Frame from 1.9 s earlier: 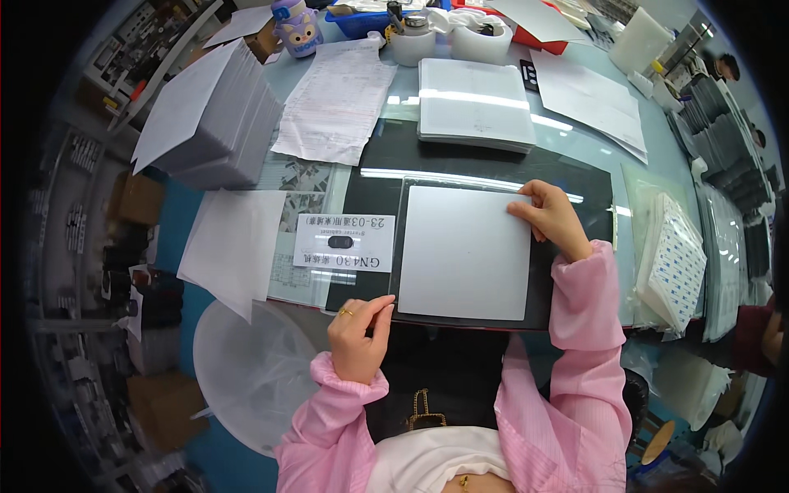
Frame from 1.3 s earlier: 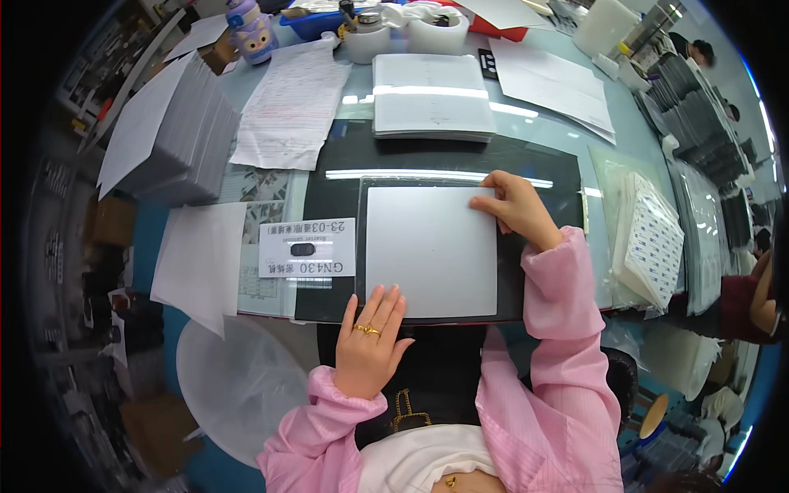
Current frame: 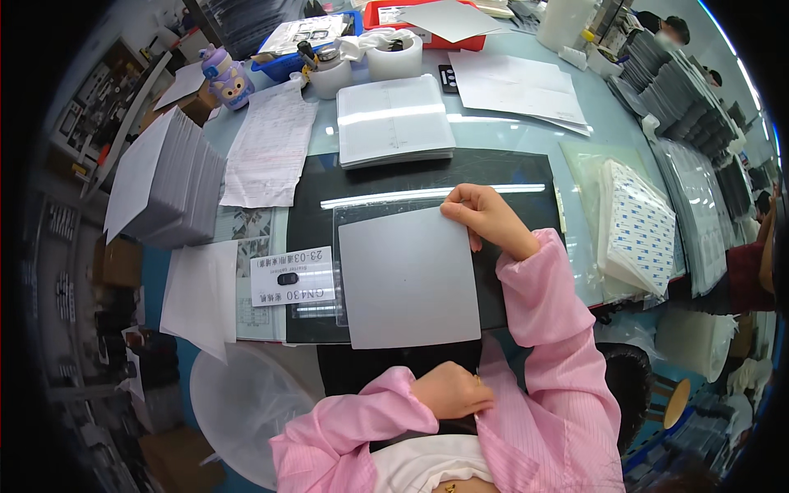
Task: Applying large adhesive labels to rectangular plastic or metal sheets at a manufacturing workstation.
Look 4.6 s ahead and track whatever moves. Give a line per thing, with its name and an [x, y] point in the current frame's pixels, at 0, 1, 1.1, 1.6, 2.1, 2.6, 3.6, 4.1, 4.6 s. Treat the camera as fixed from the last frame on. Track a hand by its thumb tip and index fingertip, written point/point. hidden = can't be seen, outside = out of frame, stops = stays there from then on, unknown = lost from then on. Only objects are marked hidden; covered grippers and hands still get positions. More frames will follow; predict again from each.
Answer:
grey rectangular panel: [408, 279] [414, 264] [406, 265] [410, 263] [390, 256] [390, 256] [390, 256] hidden hidden
3M adhesive sheet: [641, 227] [641, 227] [641, 227] [640, 229] [458, 330] [390, 357] [486, 191] [398, 260] [423, 256]
left hand: [474, 405]/[482, 395] [441, 349]/[454, 311] [433, 349]/[446, 312] [433, 350]/[450, 315] [420, 296]/[400, 243] [402, 328]/[397, 326] [214, 308]/[182, 294] [380, 337]/[364, 298] [345, 343]/[340, 341]
right hand: [444, 208]/[448, 216] [457, 208]/[469, 190] [455, 213]/[466, 197] [670, 236]/[678, 250] [507, 279]/[509, 278] [427, 306]/[432, 300] [620, 216]/[616, 212] [483, 238]/[489, 221] [467, 258]/[479, 218]

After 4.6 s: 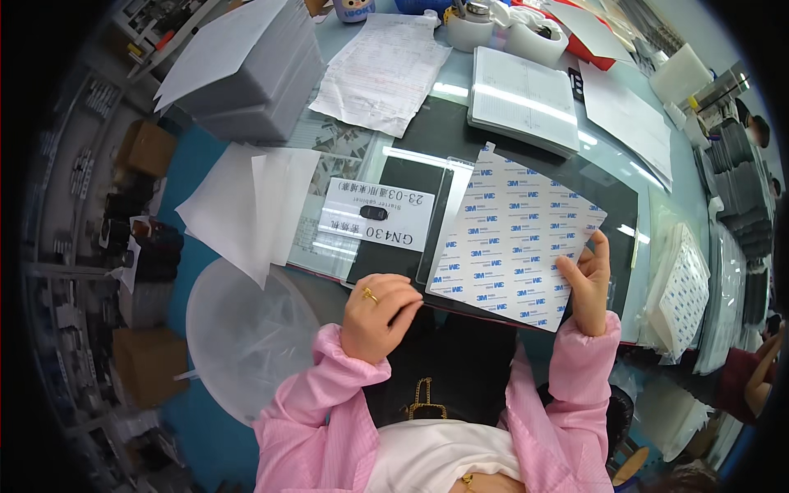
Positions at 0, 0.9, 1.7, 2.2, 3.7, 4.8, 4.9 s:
white GN430 label card: [376, 213] [376, 213] [376, 213] [376, 213] [376, 213] [377, 216] [366, 236]
left hand: [414, 302]/[415, 299] [420, 307]/[421, 302] [410, 307]/[424, 295] [411, 307]/[428, 296] [434, 319]/[461, 306] [389, 270]/[372, 208] [374, 289]/[360, 228]
right hand: [560, 259]/[579, 227] [554, 256]/[574, 223] [554, 256]/[574, 222] [554, 258]/[573, 221] [540, 268]/[569, 224] [551, 263]/[568, 230] [552, 262]/[569, 230]

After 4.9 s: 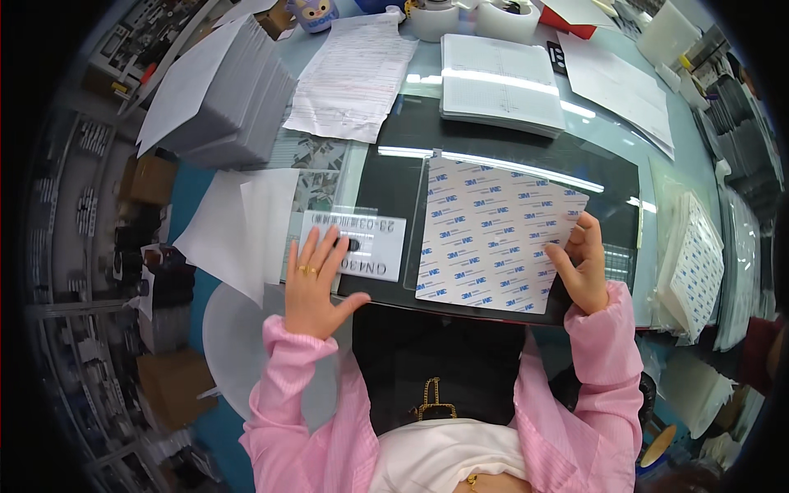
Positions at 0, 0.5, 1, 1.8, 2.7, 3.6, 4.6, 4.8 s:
white GN430 label card: [353, 245] [421, 317] [479, 264] [453, 232] [420, 280] [360, 258] [332, 259] [332, 259]
left hand: [367, 297]/[344, 239] [418, 326]/[432, 311] [477, 273]/[491, 257] [445, 223]/[447, 230] [418, 275]/[415, 278] [364, 246]/[364, 244] [511, 321]/[526, 287] [518, 320]/[526, 287]
right hand: [549, 250]/[563, 214] [552, 245]/[567, 212] [565, 221]/[566, 206] [608, 197]/[622, 177] [617, 196]/[627, 180] [614, 195]/[618, 180] [537, 208]/[535, 201] [478, 238]/[463, 215]

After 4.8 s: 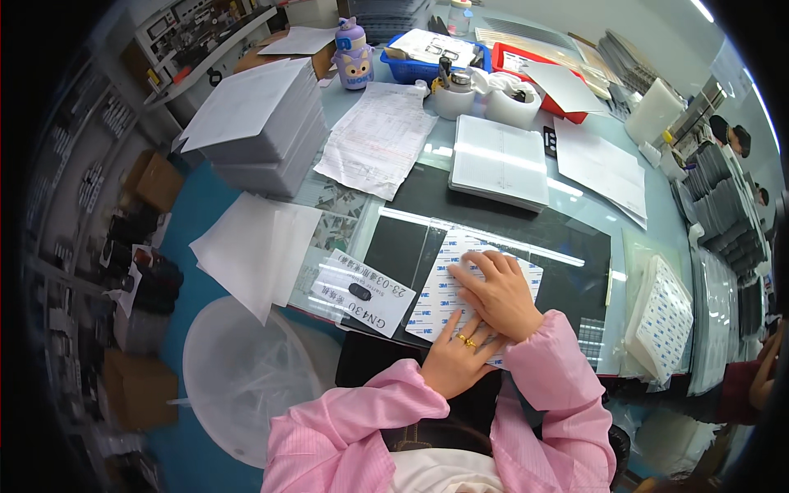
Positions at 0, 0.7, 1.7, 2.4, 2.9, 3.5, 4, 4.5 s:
grey rectangular panel: hidden hidden [441, 232] [504, 158] stops
white GN430 label card: [362, 292] [362, 292] [362, 292] [362, 292] [362, 292] [362, 292] [362, 292] [357, 266]
left hand: [495, 365]/[503, 335] [502, 363]/[510, 333] [413, 279]/[420, 278] [460, 197]/[454, 170] [459, 187]/[447, 163] [452, 183]/[447, 167] [508, 266]/[510, 222] [385, 301]/[396, 280]
right hand: [466, 290]/[456, 270] [469, 288]/[455, 265] [524, 219]/[514, 206] [533, 184]/[552, 171] [539, 185]/[540, 175] [529, 198]/[542, 178] [542, 195]/[547, 186] [546, 197]/[546, 189]

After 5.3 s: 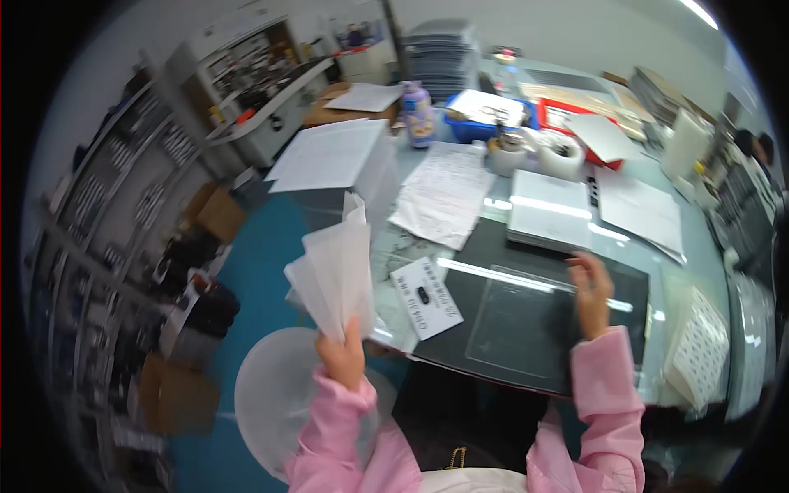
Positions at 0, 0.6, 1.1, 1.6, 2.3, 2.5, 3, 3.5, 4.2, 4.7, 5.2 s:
white release liner sheets: [335, 269] [732, 408] hidden hidden hidden hidden hidden hidden hidden hidden hidden
grey rectangular panel: [330, 153] [330, 153] [330, 153] [330, 153] [397, 157] [523, 291] [527, 297] [530, 307] [534, 311] [542, 308] [544, 309]
left hand: [357, 321]/[350, 310] [506, 367]/[519, 359] [515, 368]/[526, 361] [377, 228]/[377, 214] [392, 203]/[394, 190] [532, 356]/[538, 336] [518, 363]/[524, 345] [470, 344]/[481, 349] [474, 341]/[485, 349] [474, 345]/[482, 349] [474, 349]/[482, 351]
right hand: [571, 276]/[574, 257] [723, 421]/[723, 419] [678, 461]/[684, 462] [572, 267]/[568, 264] [570, 272]/[554, 275] [585, 262]/[550, 263] [570, 274]/[559, 272] [582, 266]/[565, 274] [583, 267]/[572, 277] [592, 265]/[580, 275] [592, 263]/[580, 271]

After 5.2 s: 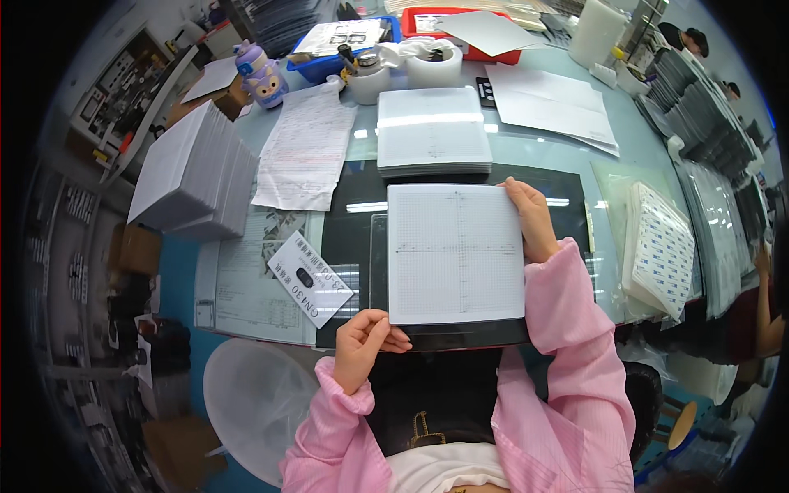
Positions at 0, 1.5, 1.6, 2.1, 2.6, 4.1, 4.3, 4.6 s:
grey rectangular panel: [455, 253] [457, 257] [456, 256] [426, 250] [462, 242] [493, 195] [460, 220] [457, 259]
clear protective film: hidden hidden hidden hidden hidden [175, 391] [244, 404] hidden
left hand: [384, 320]/[395, 320] [384, 323]/[396, 327] [379, 319]/[394, 325] [351, 296]/[370, 309] [434, 268]/[452, 288] [174, 434]/[179, 430] [230, 420]/[222, 416] [263, 387]/[261, 384]
right hand: [509, 179]/[495, 192] [512, 177]/[494, 197] [510, 177]/[494, 197] [481, 170]/[462, 187] [485, 167]/[463, 184] [551, 129]/[547, 165] [511, 140]/[516, 178] [493, 170]/[500, 204]

